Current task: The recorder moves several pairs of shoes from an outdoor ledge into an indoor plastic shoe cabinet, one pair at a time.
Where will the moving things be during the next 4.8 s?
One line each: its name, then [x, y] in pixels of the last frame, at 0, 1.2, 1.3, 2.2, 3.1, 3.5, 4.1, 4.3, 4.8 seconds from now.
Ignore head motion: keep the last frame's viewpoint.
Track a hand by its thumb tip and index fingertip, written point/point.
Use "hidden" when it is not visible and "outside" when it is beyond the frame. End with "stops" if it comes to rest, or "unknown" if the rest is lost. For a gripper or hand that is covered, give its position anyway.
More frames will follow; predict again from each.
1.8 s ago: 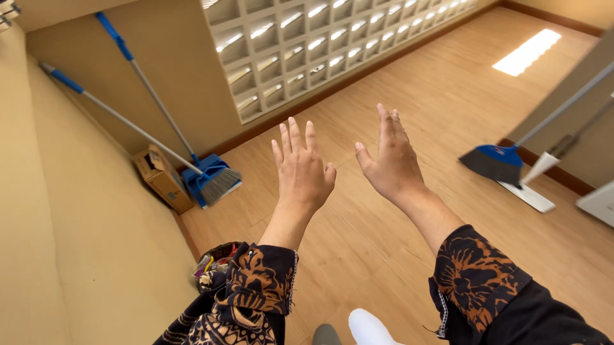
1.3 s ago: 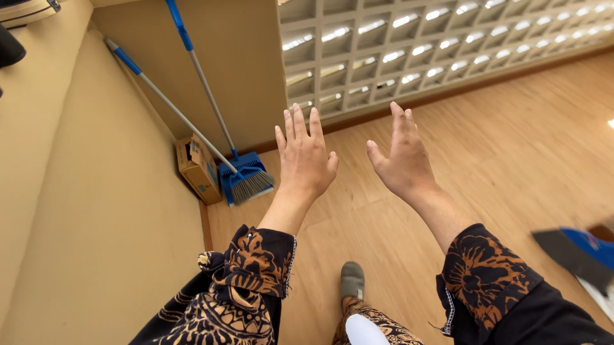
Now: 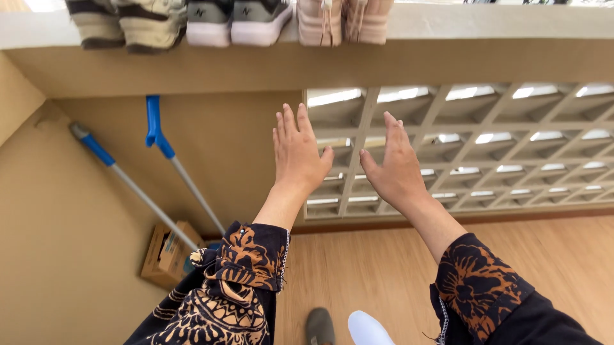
pink sneaker (left shoe): [319, 21] [314, 13] [309, 13] outside hidden hidden hidden hidden hidden
pink sneaker (right shoe): [366, 20] [371, 14] [374, 12] [179, 228] hidden hidden hidden hidden hidden
left hand: [329, 148]/[298, 105] [335, 32]/[293, 24] [326, 34]/[291, 25] [129, 329]/outside unknown
right hand: [363, 153]/[391, 113] [350, 38]/[384, 25] [355, 39]/[387, 23] [200, 258]/[208, 181] unknown

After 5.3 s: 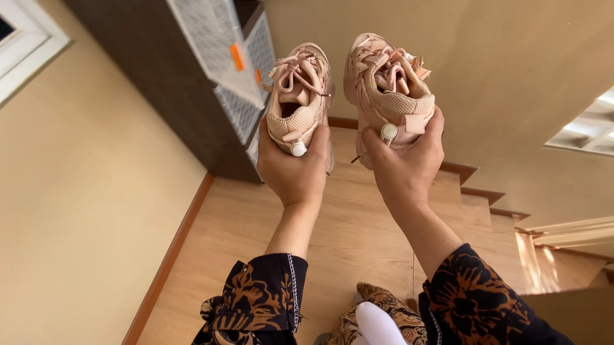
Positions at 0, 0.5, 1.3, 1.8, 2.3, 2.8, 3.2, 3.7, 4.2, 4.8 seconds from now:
pink sneaker (left shoe): [299, 100] [309, 34] outside outside outside outside outside outside outside outside
pink sneaker (right shoe): [389, 94] [391, 31] outside outside outside outside outside outside outside outside
left hand: [319, 124]/[284, 106] [325, 51]/[298, 41] outside outside outside outside outside outside outside outside
right hand: [368, 127]/[418, 96] [377, 54]/[412, 33] outside outside outside outside outside outside outside outside

